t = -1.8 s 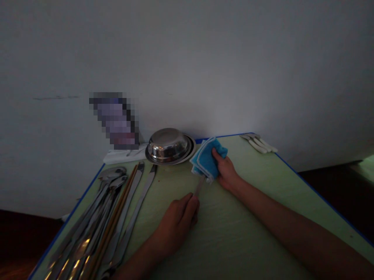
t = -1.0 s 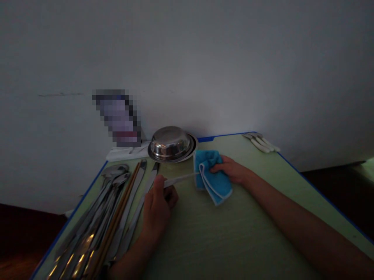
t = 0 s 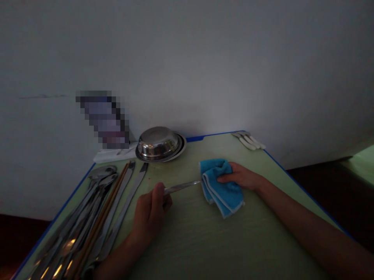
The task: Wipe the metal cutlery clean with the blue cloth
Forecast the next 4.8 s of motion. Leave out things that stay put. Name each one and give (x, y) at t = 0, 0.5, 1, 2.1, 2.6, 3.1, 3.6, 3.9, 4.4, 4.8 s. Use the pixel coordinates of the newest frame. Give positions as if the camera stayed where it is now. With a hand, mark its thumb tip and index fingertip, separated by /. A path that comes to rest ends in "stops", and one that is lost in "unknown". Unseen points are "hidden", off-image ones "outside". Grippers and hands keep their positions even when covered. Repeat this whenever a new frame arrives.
blue cloth: (220, 187) (222, 197) (218, 169) (212, 212) (232, 191) (219, 202) (232, 196) (217, 210) (227, 209) (222, 218)
metal spoon: (188, 185) (192, 191) (198, 192) (193, 198) (202, 188) (195, 194) (201, 192) (194, 198) (200, 195) (197, 207)
left hand: (162, 183)/(162, 210) (175, 188)/(173, 213) (192, 204)/(193, 210) (195, 203)/(190, 210) (183, 190)/(185, 199) (185, 192)/(188, 197) (184, 191)/(189, 197) (188, 195)/(189, 202) (196, 206)/(198, 187) (199, 213)/(204, 194)
right hand: (218, 182)/(210, 176) (212, 194)/(206, 188) (218, 160)/(217, 158) (212, 206)/(202, 201) (229, 184)/(224, 183) (217, 193)/(211, 191) (221, 190)/(223, 191) (210, 201)/(212, 201) (215, 201)/(227, 205) (207, 206)/(209, 209)

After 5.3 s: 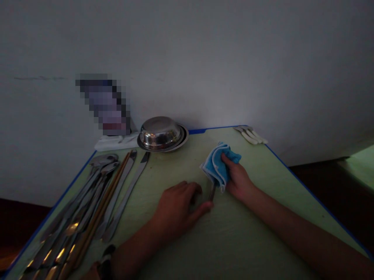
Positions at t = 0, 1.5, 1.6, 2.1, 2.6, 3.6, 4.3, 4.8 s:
blue cloth: (219, 165) (222, 177) (220, 181) (224, 179) stops
metal spoon: (213, 191) (199, 179) stops
left hand: (209, 203)/(199, 196) (190, 187)/(193, 185) (190, 187)/(193, 186) (192, 189)/(195, 186) (191, 191)/(199, 179) (197, 196)/(197, 174) (198, 197)/(198, 173) (199, 199)/(195, 172)
right hand: (220, 155)/(216, 155) (215, 171)/(216, 165) (213, 176)/(214, 168) (218, 172)/(215, 170) (219, 175)/(215, 171) (215, 172)/(213, 168) stops

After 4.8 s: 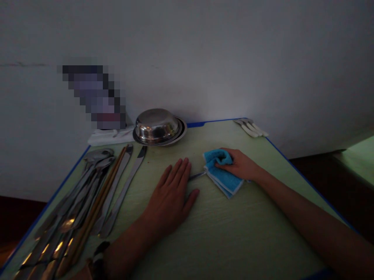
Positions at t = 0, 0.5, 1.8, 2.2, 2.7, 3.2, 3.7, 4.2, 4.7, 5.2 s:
blue cloth: (221, 172) (221, 168) (215, 180) (216, 166) (211, 166) (202, 151) (203, 150) (200, 150) (203, 147) (201, 150)
metal spoon: (199, 175) (199, 168) (193, 175) (195, 168) (192, 168) (187, 165) (186, 172) (184, 173) (183, 167) (184, 171)
left hand: (198, 192)/(194, 165) (197, 192)/(193, 165) (190, 179)/(188, 179) (187, 174)/(187, 180) (186, 173)/(187, 178) (185, 174)/(186, 164) (188, 180)/(189, 165) (185, 178)/(188, 165) (181, 173)/(185, 163) (185, 173)/(188, 170)
right hand: (217, 165)/(215, 161) (217, 160)/(214, 156) (211, 173)/(205, 166) (214, 155)/(213, 158) (208, 156)/(208, 155) (200, 141)/(205, 147) (198, 139)/(203, 146) (198, 139)/(202, 146) (202, 137)/(203, 144) (202, 139)/(202, 148)

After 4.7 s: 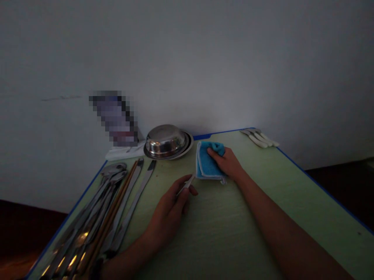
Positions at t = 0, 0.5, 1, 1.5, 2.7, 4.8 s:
blue cloth: (209, 160) (208, 164) (204, 165) (202, 158) (199, 165) hidden
left hand: (188, 188)/(192, 177) (191, 188)/(195, 184) (193, 188)/(194, 198) (192, 189)/(194, 198) (192, 189)/(194, 198) (189, 186)/(193, 187)
right hand: (208, 150)/(210, 157) (208, 153)/(209, 161) (202, 161)/(201, 153) (211, 148)/(200, 148) (202, 154)/(200, 160) unknown

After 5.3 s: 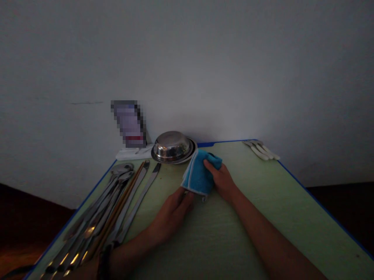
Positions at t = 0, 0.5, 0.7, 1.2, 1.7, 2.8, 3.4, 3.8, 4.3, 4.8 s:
blue cloth: (200, 172) (202, 168) (202, 171) (202, 169) (203, 165) (207, 164) (206, 167) (207, 170) (208, 169) (210, 177)
metal spoon: (186, 194) (192, 192) (188, 197) (193, 194) (195, 191) (200, 194) (200, 202) (201, 205) (192, 182) (199, 180)
left hand: (194, 194)/(197, 193) (196, 196)/(198, 198) (196, 197)/(197, 201) (197, 200)/(201, 196) (197, 198)/(199, 199) (202, 210)/(194, 220) (204, 215)/(196, 223) (205, 221)/(198, 226) (188, 186)/(192, 200) (194, 193)/(198, 207)
right hand: (205, 161)/(202, 160) (208, 158)/(204, 157) (203, 165)/(203, 159) (209, 158)/(203, 157) (213, 155)/(206, 153) (212, 156)/(210, 153) (210, 158)/(207, 156) (208, 166)/(208, 158) (210, 161)/(209, 155) (208, 170)/(208, 164)

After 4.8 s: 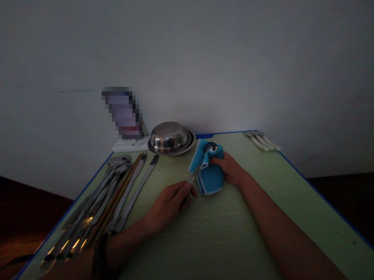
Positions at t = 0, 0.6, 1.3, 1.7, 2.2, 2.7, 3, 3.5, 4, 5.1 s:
blue cloth: (208, 168) (208, 159) (203, 159) (208, 165) (206, 164) (206, 163) (208, 163) (207, 164) stops
metal spoon: (197, 171) (195, 176) (193, 181) (195, 190) (193, 188) (194, 188) (194, 187) (195, 189) (195, 190) (194, 183)
left hand: (192, 183)/(195, 197) (193, 185)/(193, 201) (195, 187)/(192, 205) (198, 198)/(188, 216) (195, 193)/(189, 214) (197, 195)/(191, 213) (196, 195)/(190, 215) (198, 195)/(190, 215) (198, 196)/(190, 215) (193, 189)/(189, 207)
right hand: (207, 161)/(206, 155) (216, 143)/(208, 147) (213, 145)/(207, 156) (208, 151)/(206, 153) (209, 150)/(212, 162) (208, 149)/(208, 156) (211, 147)/(215, 160) (209, 147)/(213, 160) (209, 147)/(212, 160) (206, 155)/(205, 154)

